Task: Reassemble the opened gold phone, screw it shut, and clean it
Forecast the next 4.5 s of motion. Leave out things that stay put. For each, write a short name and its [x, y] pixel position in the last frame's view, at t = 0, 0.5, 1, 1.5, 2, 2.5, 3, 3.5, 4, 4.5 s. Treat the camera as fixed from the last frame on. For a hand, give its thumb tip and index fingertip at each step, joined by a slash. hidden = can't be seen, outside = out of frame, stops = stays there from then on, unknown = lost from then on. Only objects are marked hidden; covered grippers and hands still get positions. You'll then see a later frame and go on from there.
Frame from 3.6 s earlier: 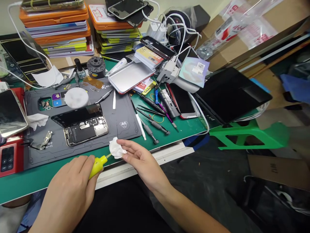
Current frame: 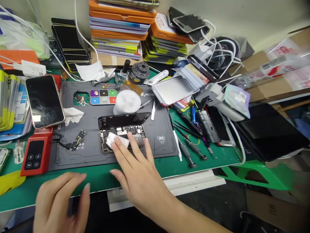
white cleaning wipe: [116, 140] [128, 130] [125, 130] [127, 131] [136, 130] [136, 134] [143, 136] [137, 130] [133, 134] [138, 134]
left hand: [79, 183]/[79, 177] [108, 162]/[107, 143] [106, 157]/[109, 144] [117, 158]/[130, 143] [135, 152]/[138, 132] [133, 157]/[140, 134] [135, 158]/[147, 140] [136, 159]/[144, 139] [131, 161]/[140, 138] [133, 163]/[143, 138]
right hand: [111, 165]/[109, 141] [121, 154]/[123, 133] [113, 154]/[120, 130] [129, 167]/[127, 141] [148, 186]/[142, 169] [151, 187]/[144, 170] [151, 185]/[144, 169] [151, 186]/[144, 170] [154, 190]/[145, 170] [153, 191]/[142, 173]

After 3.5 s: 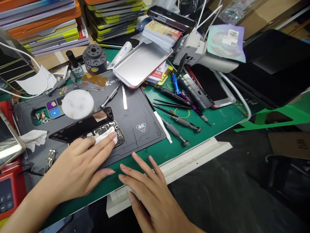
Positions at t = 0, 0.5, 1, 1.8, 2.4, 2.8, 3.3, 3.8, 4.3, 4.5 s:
white cleaning wipe: [106, 136] [102, 141] [108, 139] [97, 144] [101, 146] [98, 146] [100, 142] [101, 141] [87, 145] [91, 149]
left hand: [110, 168]/[115, 142] [106, 172]/[110, 143] [109, 173]/[113, 143] [96, 173]/[103, 147] [103, 178]/[109, 148] [100, 178]/[106, 148] [104, 175]/[107, 144] [104, 173]/[108, 144] [94, 177]/[95, 147] [99, 180]/[99, 148]
right hand: [133, 192]/[119, 179] [139, 194]/[122, 178] [139, 195]/[120, 182] [140, 192]/[124, 180] [140, 196]/[123, 184] [142, 195]/[125, 182] [140, 197]/[120, 188] [142, 197]/[122, 188] [140, 197]/[121, 188] [137, 198]/[118, 189]

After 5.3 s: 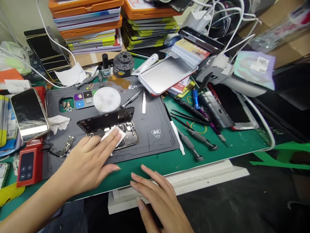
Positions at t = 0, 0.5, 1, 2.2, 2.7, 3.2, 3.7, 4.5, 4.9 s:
gold phone: [111, 133] [111, 133] [111, 133] [111, 133] [111, 133] [111, 133] [109, 135] [110, 138] [111, 139]
white cleaning wipe: [115, 135] [106, 140] [100, 146] [127, 207] [207, 130] [157, 122] stops
left hand: [117, 164]/[120, 136] [105, 167]/[110, 140] [103, 173]/[105, 145] [130, 202]/[123, 202] unknown
right hand: [143, 198]/[131, 184] [142, 196]/[131, 182] [139, 198]/[128, 185] [125, 214]/[119, 209] [221, 131]/[215, 128] [169, 125]/[163, 121] [132, 107]/[126, 110] [143, 138]/[133, 139] [143, 146]/[126, 148]

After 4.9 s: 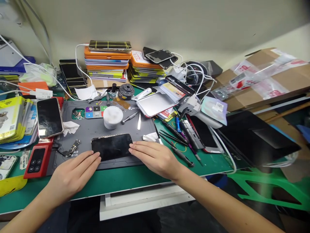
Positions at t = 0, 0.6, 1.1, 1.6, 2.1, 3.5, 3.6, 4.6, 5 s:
gold phone: [112, 147] [112, 147] [113, 146] [113, 151] [118, 164] [105, 191] [104, 187] [106, 181] [102, 204]
left hand: [87, 167]/[99, 159] [107, 158]/[103, 143] [105, 157]/[104, 143] [108, 163]/[106, 146] [117, 180]/[112, 166] [111, 226]/[109, 168] [107, 208]/[105, 167] [108, 202]/[104, 183] [112, 226]/[99, 175]
right hand: [139, 154]/[126, 153] [140, 157]/[127, 156] [126, 183]/[123, 179] [120, 174]/[115, 161] [116, 173]/[118, 162] outside/[109, 172] [111, 227]/[106, 170] [115, 217]/[110, 167] [122, 209]/[108, 172]

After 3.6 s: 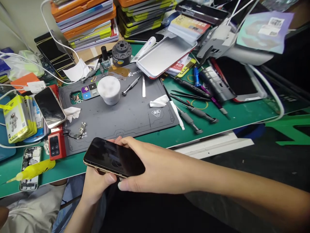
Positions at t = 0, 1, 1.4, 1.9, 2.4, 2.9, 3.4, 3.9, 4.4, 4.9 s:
gold phone: [114, 159] [116, 153] [114, 171] [114, 181] [111, 150] [109, 149] [112, 152] [115, 153] [114, 155] [114, 158]
left hand: [115, 175]/[112, 142] [118, 170]/[114, 156] [126, 186]/[104, 151] [126, 192]/[107, 158] [115, 158]/[107, 139] [115, 156]/[106, 144] [116, 161]/[108, 144] [116, 166]/[109, 148] [121, 166]/[107, 145] [121, 168]/[101, 143]
right hand: [120, 189]/[112, 145] [124, 180]/[116, 142] [131, 173]/[111, 147] [133, 171]/[113, 151] [125, 163]/[113, 140] [125, 159]/[113, 143] [128, 163]/[113, 139] [129, 166]/[112, 139] stops

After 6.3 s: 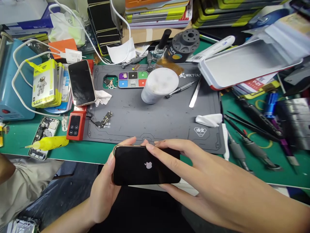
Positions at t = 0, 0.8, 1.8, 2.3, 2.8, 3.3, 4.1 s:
gold phone: [147, 165] [149, 171] [149, 170] [142, 169] [147, 169] [150, 172] [149, 172]
left hand: [110, 152]/[131, 139] [126, 165]/[133, 146] [124, 160]/[130, 152] [117, 159]/[117, 151] [142, 171]/[135, 162] [144, 173]/[146, 169] [136, 174]/[140, 170]
right hand: [168, 175]/[146, 146] [170, 183]/[150, 154] [164, 182]/[149, 156] [184, 178]/[197, 182] [181, 175]/[182, 185] [171, 181]/[165, 163] [172, 183]/[161, 168]

